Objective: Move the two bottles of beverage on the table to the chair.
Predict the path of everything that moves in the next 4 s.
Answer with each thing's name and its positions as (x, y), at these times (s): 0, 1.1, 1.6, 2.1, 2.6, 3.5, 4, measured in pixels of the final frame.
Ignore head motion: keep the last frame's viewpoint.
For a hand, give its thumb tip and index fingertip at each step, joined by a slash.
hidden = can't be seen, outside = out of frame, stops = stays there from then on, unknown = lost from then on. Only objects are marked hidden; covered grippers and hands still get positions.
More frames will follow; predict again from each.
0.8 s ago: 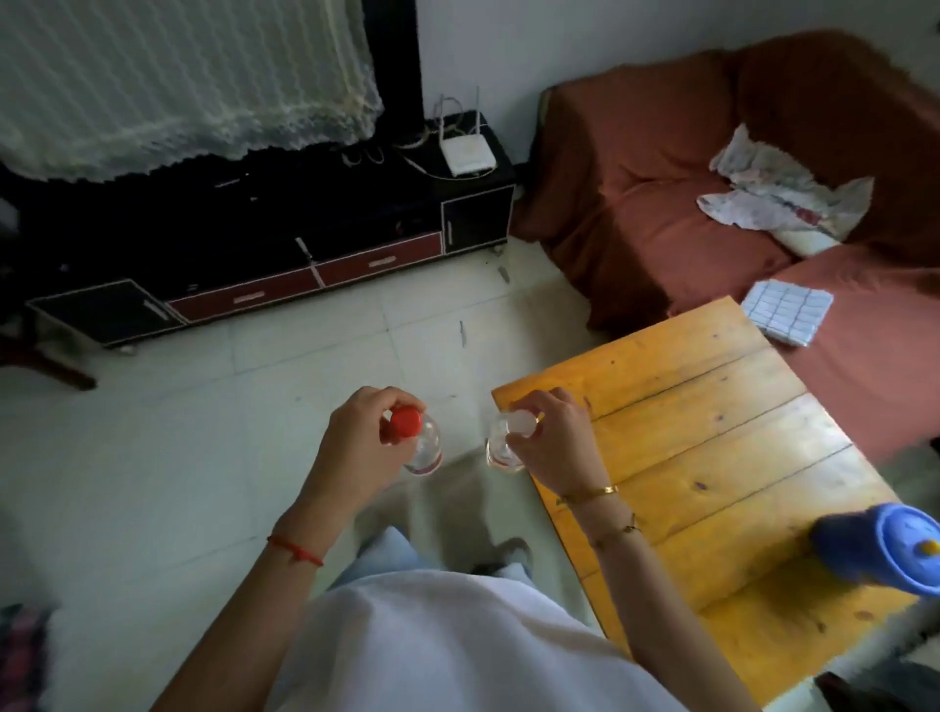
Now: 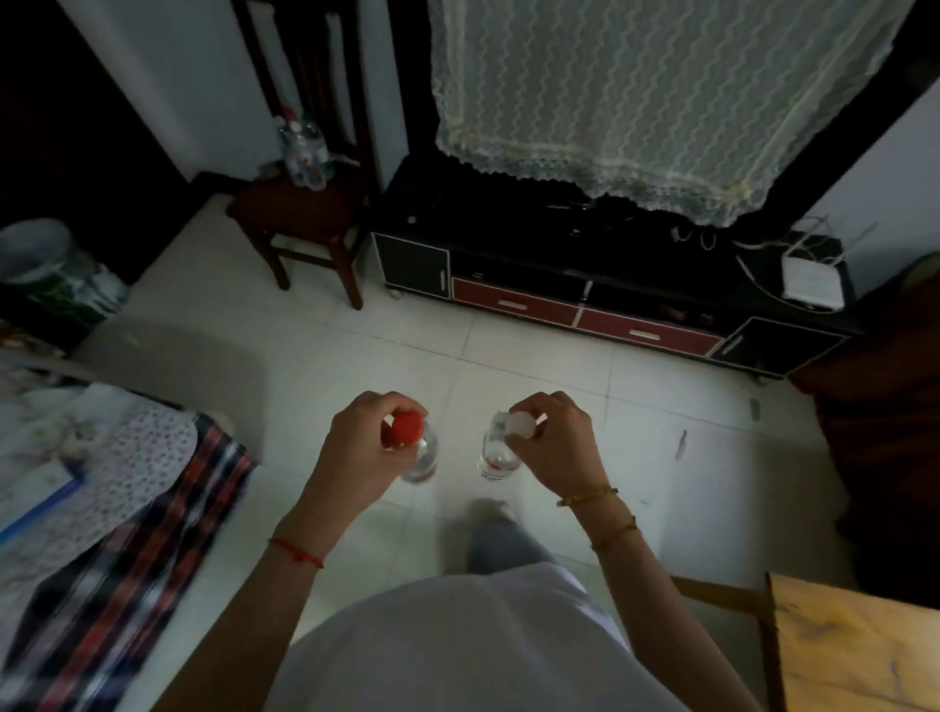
clear bottle with red cap: (416, 446) (180, 147) (129, 73) (179, 53) (224, 76) (259, 112) (262, 120)
clear bottle with white cap: (504, 445) (260, 155) (200, 97) (229, 76) (257, 92) (279, 129) (282, 135)
left hand: (422, 446)/(424, 418) (176, 146)/(173, 130) (131, 78)/(134, 62) (178, 56)/(184, 44) (223, 81)/(230, 71) (261, 113)/(264, 113) (263, 122)/(268, 119)
right hand: (512, 434)/(517, 416) (258, 145)/(259, 137) (202, 95)/(204, 84) (229, 74)/(235, 69) (255, 92)/(262, 89) (278, 129)/(286, 127) (282, 135)/(290, 132)

